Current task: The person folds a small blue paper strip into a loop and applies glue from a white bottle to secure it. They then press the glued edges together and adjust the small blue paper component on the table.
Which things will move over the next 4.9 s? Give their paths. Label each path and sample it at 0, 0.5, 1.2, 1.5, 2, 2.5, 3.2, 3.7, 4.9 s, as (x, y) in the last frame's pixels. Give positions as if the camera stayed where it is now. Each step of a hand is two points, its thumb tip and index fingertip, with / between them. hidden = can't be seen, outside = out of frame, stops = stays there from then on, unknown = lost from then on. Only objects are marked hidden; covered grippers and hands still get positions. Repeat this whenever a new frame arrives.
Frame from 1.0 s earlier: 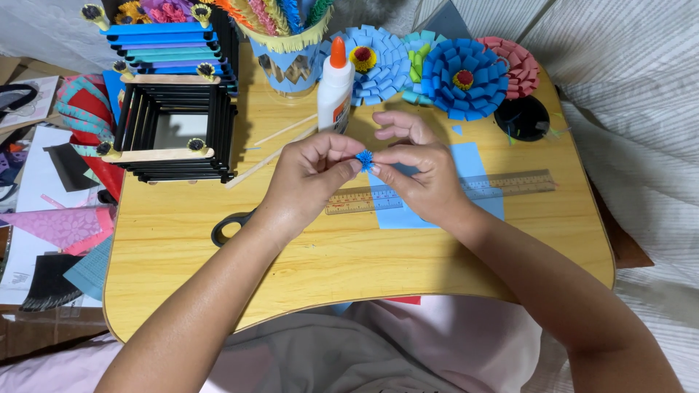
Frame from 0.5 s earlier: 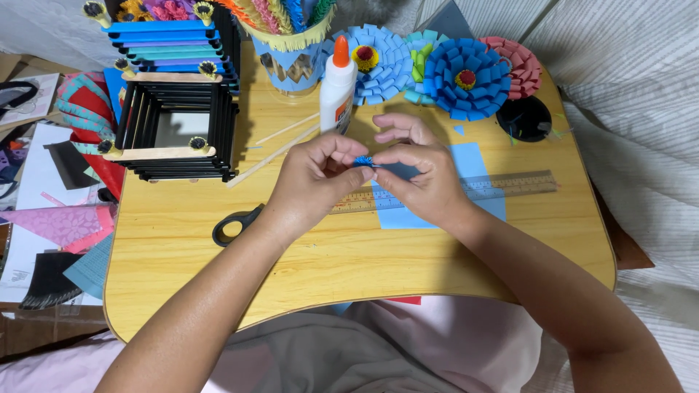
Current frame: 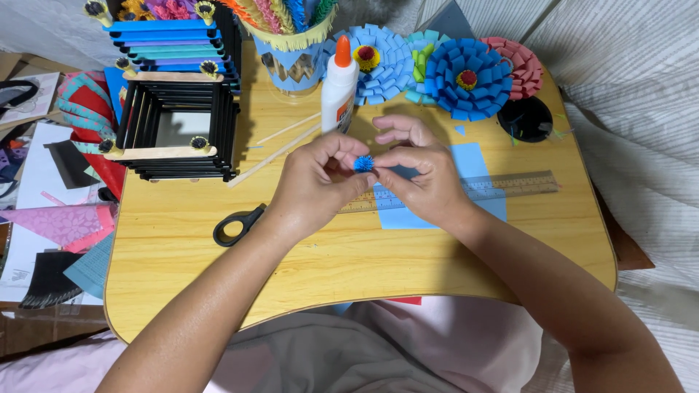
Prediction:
left hand: (370, 183)/(367, 158) (360, 182)/(368, 149) (355, 155)/(366, 144) (360, 162)/(367, 147) (353, 157)/(360, 143) (359, 162)/(366, 147) (361, 164)/(366, 146) (360, 162)/(366, 146) (363, 165)/(365, 154)

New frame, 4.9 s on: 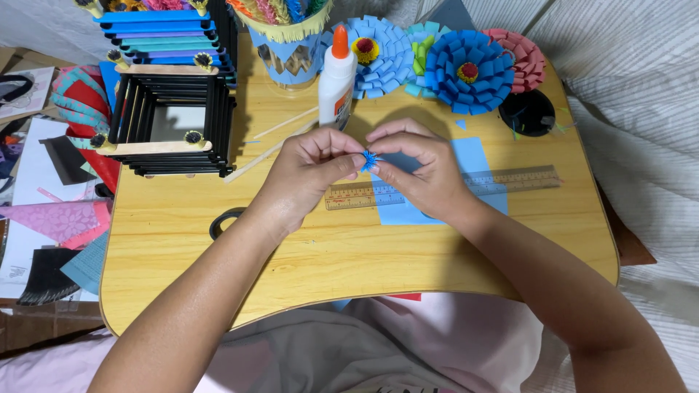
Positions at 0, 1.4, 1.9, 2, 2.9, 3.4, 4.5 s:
small blue fringed paper piece: (369, 160) (370, 162) (367, 158) (365, 161) (197, 206) (196, 204) (199, 213)
left hand: (363, 161)/(366, 149) (363, 162)/(367, 153) (370, 172)/(368, 155) (374, 178)/(371, 158) (194, 212)/(199, 202) (194, 211)/(193, 194) (382, 288)/(377, 277)
right hand: (368, 163)/(365, 150) (371, 163)/(374, 158) (371, 161)/(373, 156) (370, 163)/(373, 159) (371, 165)/(370, 165) (374, 158)/(380, 159) (384, 150)/(386, 143)

